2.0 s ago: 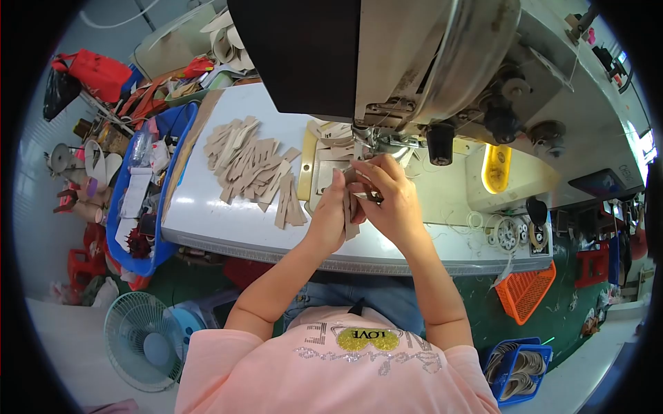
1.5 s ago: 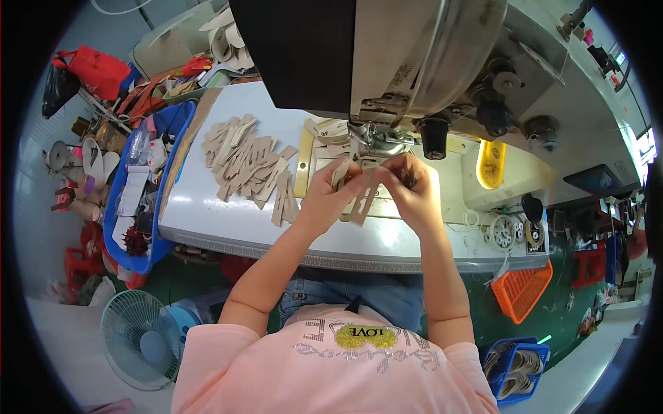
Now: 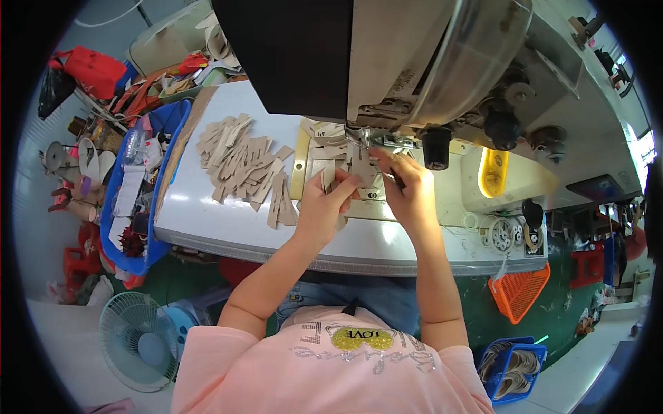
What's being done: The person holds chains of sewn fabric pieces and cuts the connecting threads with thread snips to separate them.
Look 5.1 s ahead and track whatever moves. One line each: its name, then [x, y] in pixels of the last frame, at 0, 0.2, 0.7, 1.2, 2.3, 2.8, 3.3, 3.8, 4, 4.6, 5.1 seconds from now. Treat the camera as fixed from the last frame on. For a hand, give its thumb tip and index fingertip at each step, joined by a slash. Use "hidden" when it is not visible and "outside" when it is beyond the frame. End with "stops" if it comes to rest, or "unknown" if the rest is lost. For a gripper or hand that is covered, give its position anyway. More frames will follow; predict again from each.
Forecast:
black thread snips: [398, 180] [397, 179] [394, 188] [383, 214] [396, 177] [396, 179] [396, 184] [397, 189] [403, 182] [395, 180] [395, 179]
small bunch of beige fabric strips: [328, 178] [327, 162] [336, 186] [341, 204] [335, 153] [331, 163] [349, 176] [359, 192] [360, 206] [360, 187] [364, 173]
slotted beige fabric strip: hidden hidden hidden hidden [362, 178] [360, 160] hidden hidden hidden hidden hidden
left hand: [357, 178]/[352, 183] [354, 162]/[350, 168] [323, 150]/[356, 176] [324, 166]/[354, 190] [360, 152]/[356, 161] [357, 165]/[355, 169] [367, 178]/[368, 185] [372, 195]/[377, 190] [364, 183]/[356, 188] [356, 157]/[355, 168] [360, 173]/[359, 186]
right hand: [388, 176]/[377, 152] [388, 175]/[376, 151] [376, 178]/[372, 157] [359, 202]/[363, 195] [387, 174]/[377, 149] [388, 173]/[377, 151] [377, 174]/[371, 160] [373, 181]/[378, 184] [375, 175]/[383, 175] [385, 174]/[376, 152] [387, 180]/[375, 149]

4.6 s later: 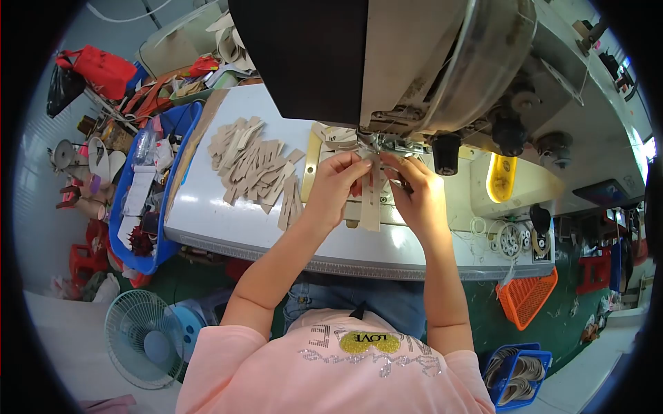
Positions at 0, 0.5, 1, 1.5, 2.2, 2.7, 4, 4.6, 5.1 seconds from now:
black thread snips: [405, 184] [406, 183] [407, 184] [384, 220] [366, 236] [367, 237] [365, 231] [389, 234] [389, 237]
small bunch of beige fabric strips: [371, 191] [375, 177] [374, 165] hidden hidden hidden hidden hidden hidden
thick bunch of beige fabric strips: [290, 203] [290, 203] [290, 203] [293, 205] [295, 207] [302, 201] [346, 216] [342, 205] [356, 222]
left hand: [368, 162]/[366, 173] [371, 178]/[370, 190] [368, 155]/[365, 165] [328, 173]/[326, 178] [301, 195]/[286, 187] [297, 191]/[287, 175] [347, 213]/[345, 201] [352, 209]/[344, 210] [370, 228]/[369, 230]
right hand: [395, 179]/[387, 157] [397, 185]/[386, 153] [396, 184]/[386, 155] [375, 218]/[377, 193] [363, 235]/[360, 227] [363, 237]/[360, 228] [349, 233]/[353, 225] [367, 231]/[373, 215] [371, 224]/[374, 214]

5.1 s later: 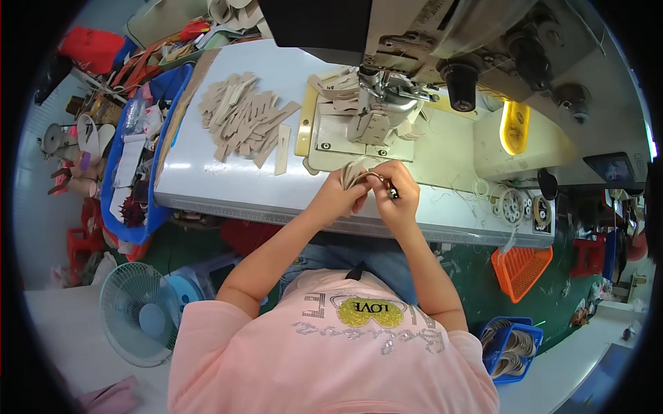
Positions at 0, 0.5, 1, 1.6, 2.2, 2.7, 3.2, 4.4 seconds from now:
black thread snips: [391, 189] [411, 144] [413, 132] [412, 129] [411, 130] [396, 148] [418, 132] [412, 131]
thick bunch of beige fabric strips: [355, 173] [338, 128] [331, 99] [333, 113] [332, 87] [357, 137] [338, 106] [333, 97]
slotted beige fabric strip: hidden [368, 160] [366, 141] [375, 123] [376, 112] hidden hidden hidden
slotted beige fabric strip: hidden hidden hidden hidden hidden hidden [370, 145] [377, 118]
left hand: [370, 181]/[369, 183] [368, 138]/[363, 138] [367, 105]/[359, 107] [372, 120]/[366, 122] [365, 95]/[362, 94] [348, 133]/[382, 148] [370, 116]/[365, 122] [367, 108]/[363, 111]
right hand: [372, 176]/[375, 165] [385, 130]/[386, 120] [401, 128]/[393, 102] [402, 131]/[389, 96] [403, 132]/[390, 97] [378, 140]/[375, 119] [396, 123]/[396, 108] [405, 132]/[390, 99]

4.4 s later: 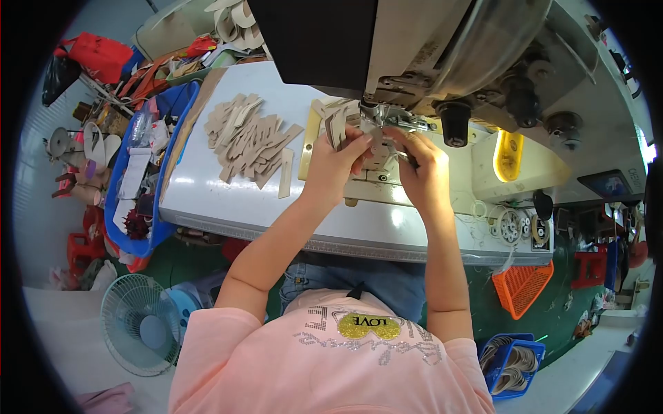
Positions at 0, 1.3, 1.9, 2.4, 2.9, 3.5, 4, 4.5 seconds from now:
black thread snips: [410, 159] [405, 172] [409, 167] [412, 164] hidden hidden [412, 160] [411, 159]
thick bunch of beige fabric strips: [336, 126] [344, 141] [341, 140] [341, 123] [340, 128] [323, 157] [336, 155] [335, 123]
slotted beige fabric strip: hidden hidden [372, 179] [372, 170] hidden hidden [372, 148] [376, 142]
left hand: [368, 137]/[363, 140] [364, 165]/[354, 158] [364, 153]/[361, 156] [371, 133]/[364, 141] [360, 144]/[360, 138] [336, 157]/[342, 170] [370, 161]/[365, 162] [365, 130]/[363, 131]
right hand: [404, 160]/[389, 129] [393, 172]/[392, 156] [405, 163]/[404, 154] [405, 165]/[391, 132] [401, 161]/[400, 143] [402, 160]/[394, 133] [404, 158]/[391, 132] [402, 153]/[392, 133]

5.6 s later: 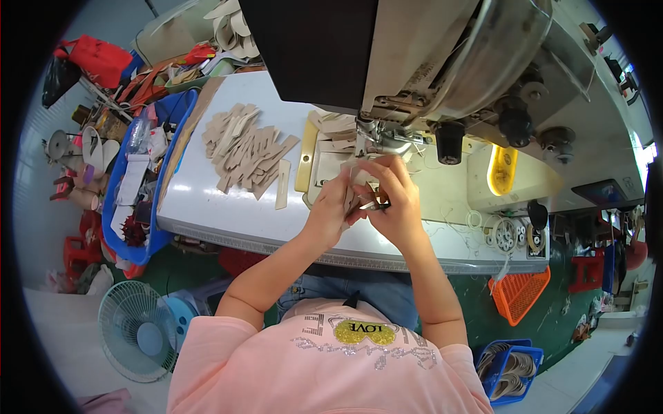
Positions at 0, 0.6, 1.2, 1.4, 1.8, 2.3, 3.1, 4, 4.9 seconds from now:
black thread snips: [377, 203] [410, 180] [402, 177] [401, 172] [403, 171] [405, 172] [412, 175] [404, 173] [401, 182]
thick bunch of beige fabric strips: [350, 186] [341, 161] [338, 139] [337, 138] [338, 164] [333, 130] [345, 166] [341, 162] [366, 188]
slotted beige fabric strip: hidden [363, 201] [367, 180] [367, 178] [370, 162] [372, 155] hidden hidden hidden
slotted beige fabric strip: hidden hidden hidden hidden hidden hidden [366, 206] [370, 165] hidden
left hand: [342, 162]/[367, 185] [371, 171]/[365, 177] [364, 147]/[358, 154] [364, 144]/[359, 151] [368, 171]/[362, 174] [361, 138]/[358, 142] [366, 167]/[365, 174] [367, 166]/[362, 170] [381, 199]/[381, 198]
right hand: [367, 201]/[361, 167] [384, 173]/[382, 155] [401, 178]/[385, 143] [399, 171]/[384, 140] [398, 174]/[385, 140] [400, 175]/[387, 143] [386, 165]/[388, 164] [392, 170]/[385, 145] [378, 178]/[377, 176]

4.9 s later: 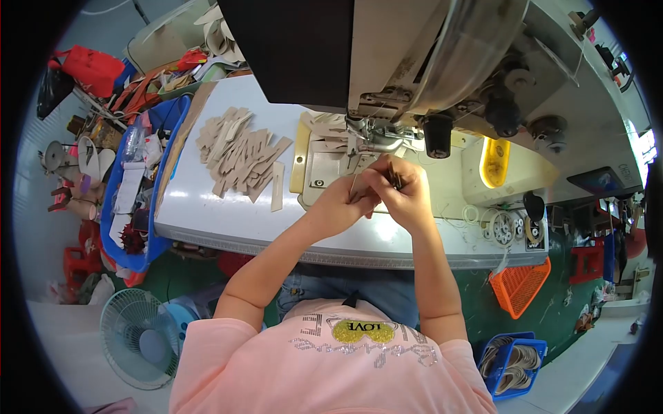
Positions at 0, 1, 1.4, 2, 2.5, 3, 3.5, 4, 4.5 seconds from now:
thick bunch of beige fabric strips: [358, 186] [360, 167] [361, 157] [362, 144] hidden hidden hidden hidden hidden
slotted beige fabric strip: [278, 186] [278, 186] [278, 186] [278, 186] [276, 171] [277, 183] [350, 181] [354, 177] [355, 174]
left hand: [375, 196]/[374, 195] [358, 148]/[358, 162] [357, 163]/[356, 175] [355, 131]/[356, 140] [283, 180]/[276, 173] [278, 177]/[279, 170] [351, 160]/[348, 155] [350, 157]/[346, 156] [355, 156]/[348, 150]
right hand: [371, 176]/[370, 174] [391, 170]/[375, 138] [391, 170]/[376, 139] [389, 171]/[375, 140] [388, 171]/[375, 142] [388, 171]/[376, 143] [386, 170]/[377, 144] [385, 165]/[378, 142] [386, 168]/[376, 139]

